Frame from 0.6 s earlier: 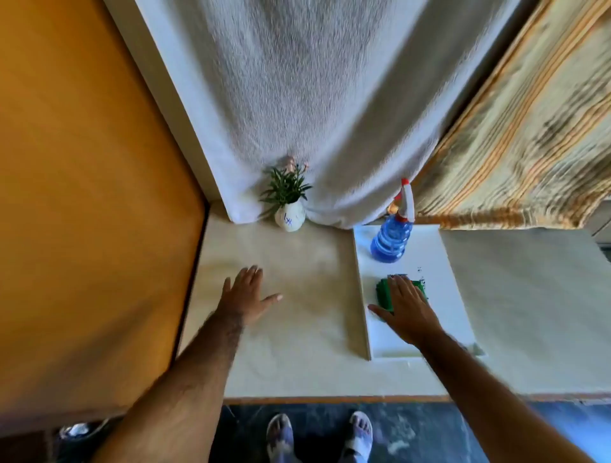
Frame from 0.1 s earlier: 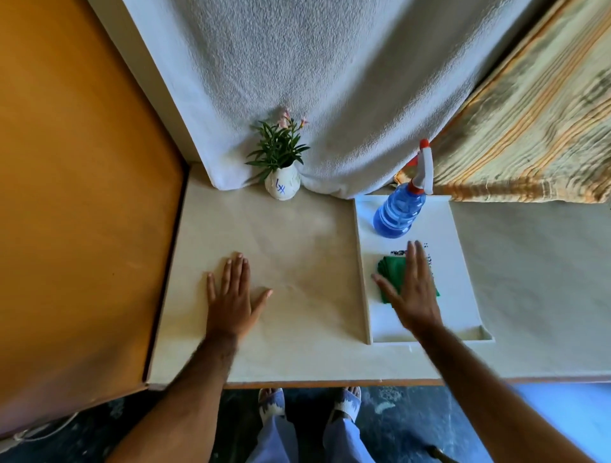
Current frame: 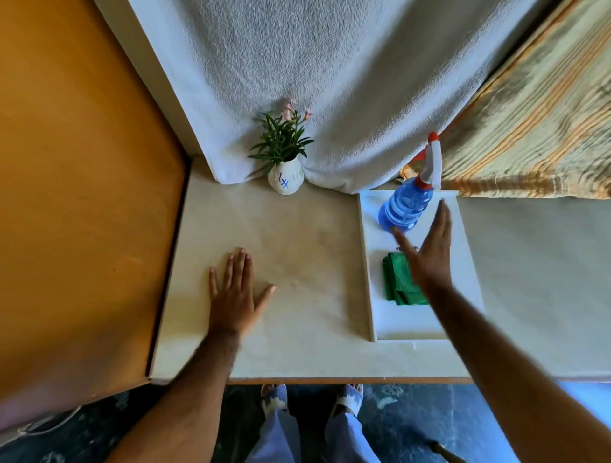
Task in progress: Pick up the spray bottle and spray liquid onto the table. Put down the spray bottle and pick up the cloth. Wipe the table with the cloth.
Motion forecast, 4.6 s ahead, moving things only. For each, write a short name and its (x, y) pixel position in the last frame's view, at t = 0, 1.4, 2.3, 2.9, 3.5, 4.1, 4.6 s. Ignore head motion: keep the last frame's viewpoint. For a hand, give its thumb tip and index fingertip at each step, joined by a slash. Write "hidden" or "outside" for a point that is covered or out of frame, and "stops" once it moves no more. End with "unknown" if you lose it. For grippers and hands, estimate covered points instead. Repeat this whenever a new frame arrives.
blue spray bottle: (411, 198) (317, 249) (400, 188) (397, 199) (403, 195) stops
folded green cloth: (405, 279) (405, 279) (405, 279) (405, 279) (407, 274) (300, 230) (268, 188)
right hand: (395, 229)/(440, 206) (287, 205)/(295, 215) (404, 163)/(405, 144) (396, 175)/(399, 167) (406, 304)/(408, 267) (316, 237)/(302, 226) (281, 193)/(271, 190)

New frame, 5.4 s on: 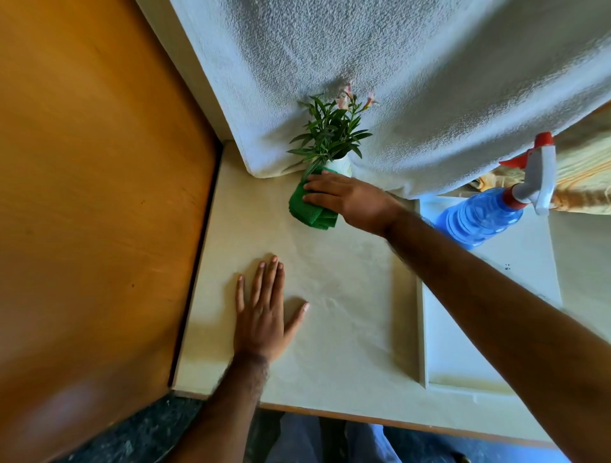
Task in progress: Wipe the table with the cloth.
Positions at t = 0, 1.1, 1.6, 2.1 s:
folded green cloth: (315, 200) (311, 219) (317, 219) (419, 275)
right hand: (330, 194)/(309, 195) (334, 219)/(307, 212) (346, 220)/(313, 209) (442, 285)/(420, 253)

